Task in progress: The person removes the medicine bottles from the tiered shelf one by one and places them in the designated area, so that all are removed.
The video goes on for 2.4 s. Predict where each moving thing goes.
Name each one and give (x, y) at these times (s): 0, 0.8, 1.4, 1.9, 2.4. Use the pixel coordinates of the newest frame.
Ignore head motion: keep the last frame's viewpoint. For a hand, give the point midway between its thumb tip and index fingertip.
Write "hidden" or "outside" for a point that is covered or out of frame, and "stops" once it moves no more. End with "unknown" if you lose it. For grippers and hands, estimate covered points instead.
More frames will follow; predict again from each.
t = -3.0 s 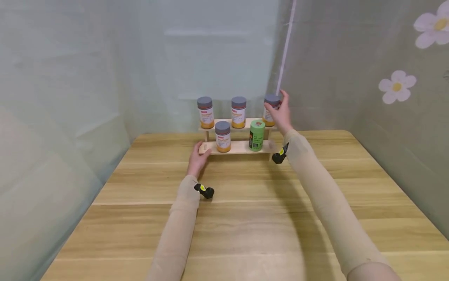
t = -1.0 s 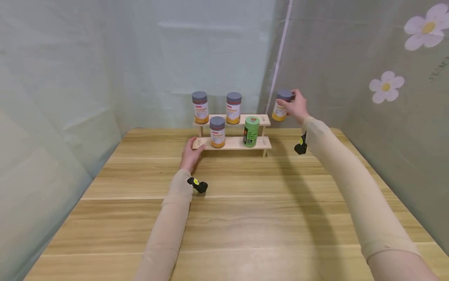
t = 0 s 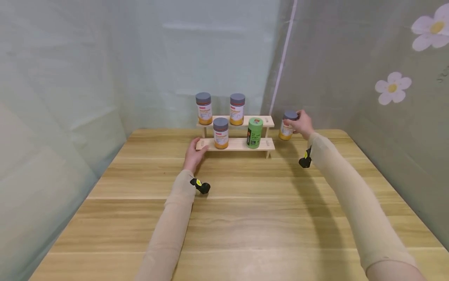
gray-capped medicine bottle with white and orange label: (288, 126) (286, 134) stops
right hand: (282, 117) (281, 126) (283, 121) (280, 105) (257, 97)

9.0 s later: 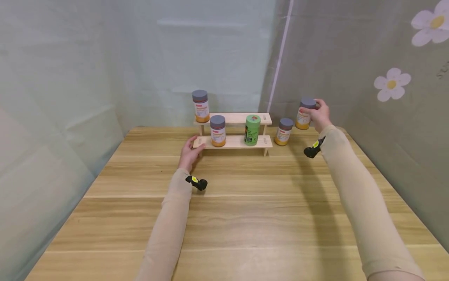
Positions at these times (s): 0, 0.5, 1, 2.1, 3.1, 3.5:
gray-capped medicine bottle with white and orange label: (305, 114) (303, 126) (303, 132) stops
right hand: (300, 103) (297, 116) (298, 124) (298, 124) (298, 105) (280, 103)

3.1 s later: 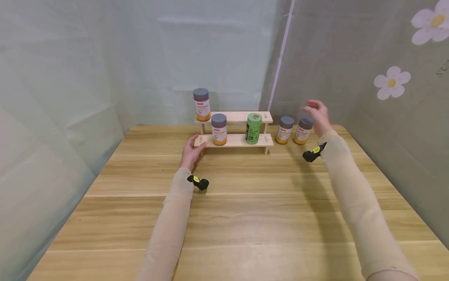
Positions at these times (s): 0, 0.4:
right hand: (299, 103) (282, 102)

